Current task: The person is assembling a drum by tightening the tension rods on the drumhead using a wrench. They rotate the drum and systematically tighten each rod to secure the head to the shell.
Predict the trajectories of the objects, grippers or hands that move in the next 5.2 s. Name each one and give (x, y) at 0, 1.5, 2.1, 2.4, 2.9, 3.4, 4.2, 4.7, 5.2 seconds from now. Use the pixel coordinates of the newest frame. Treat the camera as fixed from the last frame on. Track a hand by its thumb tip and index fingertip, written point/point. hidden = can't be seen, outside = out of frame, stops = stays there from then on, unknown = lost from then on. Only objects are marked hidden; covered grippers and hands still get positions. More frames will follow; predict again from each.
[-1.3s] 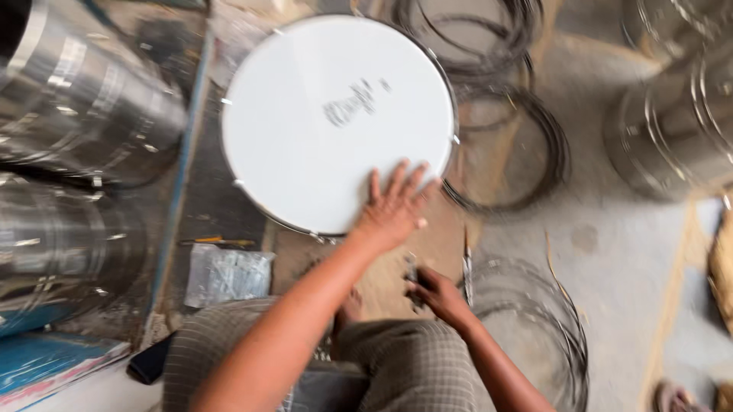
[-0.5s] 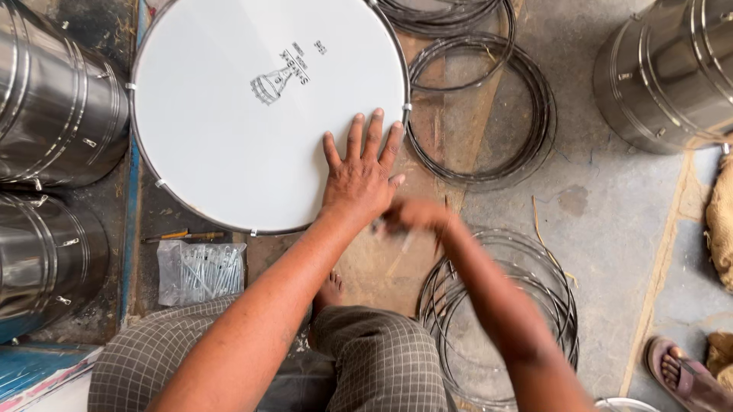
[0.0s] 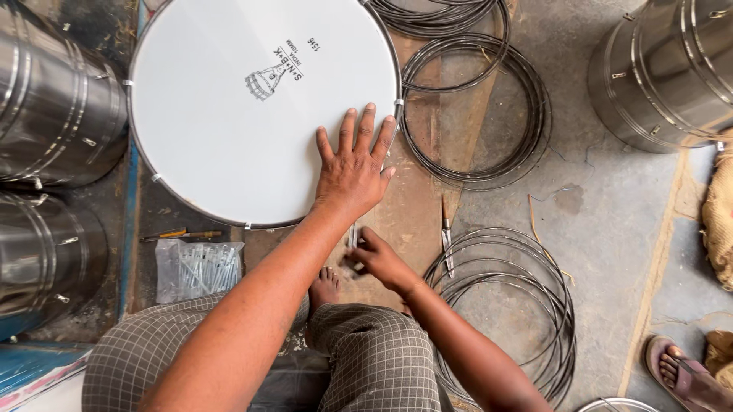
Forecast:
drum with white head: (265, 97) (279, 104) (272, 106) (274, 106) (264, 108) (262, 109) (259, 107) (259, 107) (247, 107)
small metal wrench: (353, 246) (366, 264) (358, 262) (356, 261) (348, 262) (340, 256) hidden hidden hidden
left hand: (390, 171)/(388, 119) (383, 172)/(394, 122) (375, 168)/(386, 117) (374, 166)/(386, 117) (377, 173)/(385, 123) (380, 175)/(386, 123) (373, 174)/(385, 123) (372, 172)/(387, 123) (387, 176)/(379, 117)
right hand: (350, 246)/(352, 240) (361, 263)/(363, 259) (353, 260)/(354, 259) (351, 259)/(351, 257) (344, 263)/(346, 257) (345, 236)/(338, 227) (345, 228)/(344, 216) (335, 230)/(328, 225) (389, 222)/(391, 227)

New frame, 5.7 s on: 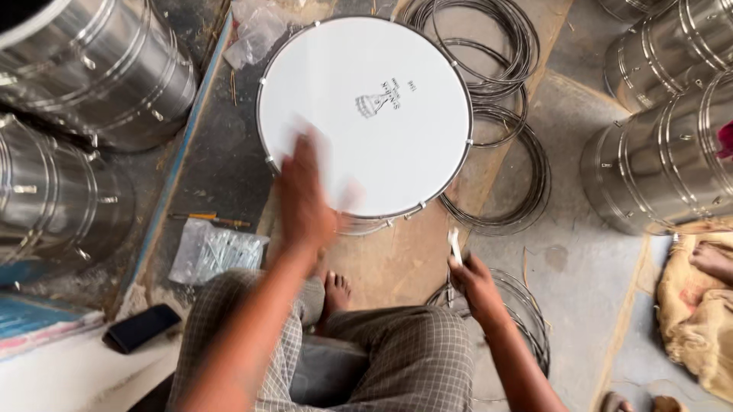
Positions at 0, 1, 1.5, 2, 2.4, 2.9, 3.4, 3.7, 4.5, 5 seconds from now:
small metal wrench: (455, 250) (422, 258) (367, 271) (420, 266) (393, 282) (396, 259) (385, 281) (359, 271) (438, 290) (456, 200)
left hand: (353, 189)/(309, 144) (375, 225)/(334, 171) (441, 228)/(437, 165) (437, 233)/(446, 178) (430, 218)/(442, 170) (431, 215)/(446, 164) (430, 212)/(442, 162) (427, 218)/(438, 166) (390, 269)/(382, 201) (256, 155)/(249, 165)
right hand: (454, 267)/(459, 275) (420, 255)/(416, 251) (368, 265)/(362, 252) (402, 264)/(391, 268) (391, 286)/(386, 281) (395, 270)/(382, 260) (383, 282)/(379, 277) (370, 250)/(361, 245) (438, 294)/(432, 302) (444, 195)/(445, 206)

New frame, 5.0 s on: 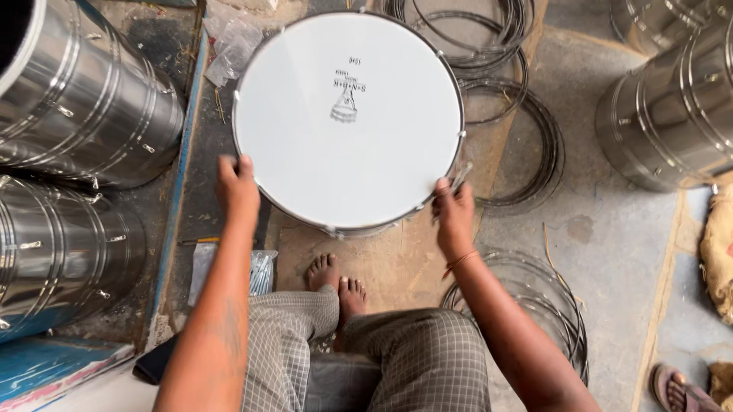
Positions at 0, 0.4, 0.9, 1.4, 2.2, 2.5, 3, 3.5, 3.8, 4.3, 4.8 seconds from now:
drum with white head: (348, 121) (347, 125) (355, 120) (353, 121) (357, 117) (349, 128) (366, 110) (364, 117) (348, 108) stops
small metal wrench: (456, 184) (455, 218) (433, 236) (415, 251) (414, 256) (413, 258) (456, 267) (482, 166) (490, 180) (452, 212) (421, 237)
left hand: (247, 162)/(242, 173) (343, 219)/(324, 194) (439, 229)/(453, 175) (434, 220)/(447, 174) (431, 212)/(454, 170) (434, 225)/(444, 175) (367, 214)/(316, 167) (278, 178)/(271, 188) (328, 196)/(318, 197) (441, 211)/(454, 155) (436, 206)/(453, 157)
right hand: (443, 180)/(445, 191) (463, 209)/(453, 211) (370, 250)/(362, 248) (409, 250)/(409, 258) (385, 255)/(376, 256) (409, 259)/(408, 268) (450, 270)/(448, 275) (468, 160)/(468, 171) (480, 189)/(475, 183) (372, 239)/(363, 235) (416, 241)/(411, 245)

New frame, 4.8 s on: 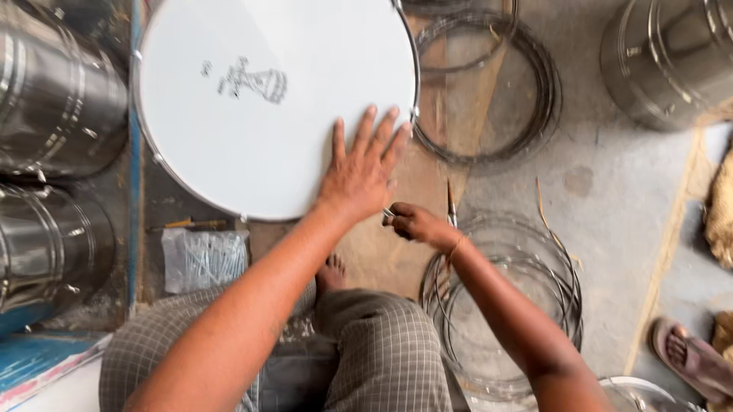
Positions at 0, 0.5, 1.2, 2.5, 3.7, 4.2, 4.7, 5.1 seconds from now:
drum with white head: (276, 82) (280, 86) (277, 86) (277, 86) (295, 87) (290, 85) stops
small metal wrench: (393, 215) (408, 227) (430, 243) (445, 216) (409, 214) (369, 238) (356, 244) (412, 191)
left hand: (394, 185)/(405, 127) (393, 182)/(408, 126) (354, 216)/(307, 164) (369, 224)/(323, 165) (420, 186)/(402, 112) (414, 178)/(399, 109) (410, 172)/(400, 105) (411, 185)/(400, 114)
right hand: (388, 220)/(384, 225) (338, 228)/(330, 226) (430, 239)/(425, 250) (437, 216)/(435, 218) (405, 216)/(396, 215) (366, 236)/(364, 230) (359, 222)/(354, 216) (408, 198)/(408, 207)

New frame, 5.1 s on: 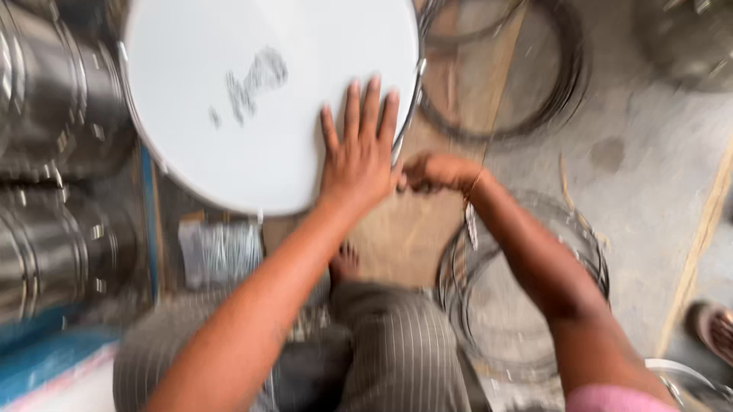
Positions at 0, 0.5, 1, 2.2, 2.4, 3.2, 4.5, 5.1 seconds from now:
small metal wrench: (410, 177) hidden hidden (440, 243) (441, 249) (410, 211) (370, 244) (409, 185)
left hand: (402, 174)/(388, 99) (397, 164)/(389, 93) (394, 161)/(393, 89) (354, 209)/(286, 179) (375, 224)/(318, 170) (248, 164)/(169, 136) (419, 163)/(374, 91) (423, 173)/(408, 95)
right hand: (405, 185)/(406, 193) (346, 210)/(343, 202) (407, 189)/(406, 198) (446, 246)/(442, 255) (440, 257)/(435, 260) (406, 217)/(404, 212) (367, 236)/(367, 225) (408, 194)/(406, 200)

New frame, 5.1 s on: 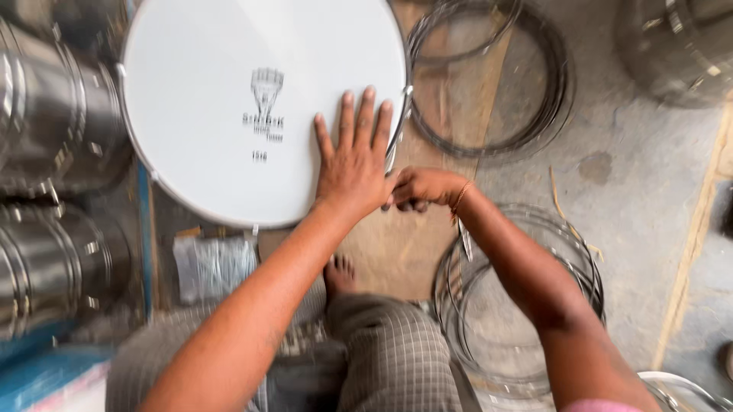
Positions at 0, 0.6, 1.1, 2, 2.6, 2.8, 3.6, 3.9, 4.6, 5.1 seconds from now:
drum with white head: (265, 87) (264, 90) (265, 93) (260, 90) (245, 95) (245, 95) (248, 102) (231, 93) (269, 84) (268, 85)
small metal wrench: (395, 195) (394, 204) (394, 211) (392, 214) (410, 240) (405, 213) (465, 91) (378, 243) stops
left hand: (404, 183)/(386, 109) (389, 167)/(383, 103) (388, 172)/(381, 107) (394, 172)/(371, 106) (319, 220)/(223, 187) (314, 229)/(252, 161) (231, 207)/(213, 194) (359, 236)/(312, 171) (402, 176)/(387, 109) (395, 175)/(388, 107)
right hand: (394, 204)/(392, 210) (343, 217)/(339, 209) (394, 218)/(394, 223) (399, 217)/(403, 227) (413, 250)/(408, 252) (401, 220)/(399, 220) (450, 120)/(448, 121) (372, 255)/(375, 249) (365, 229)/(358, 230) (379, 245)/(377, 241)

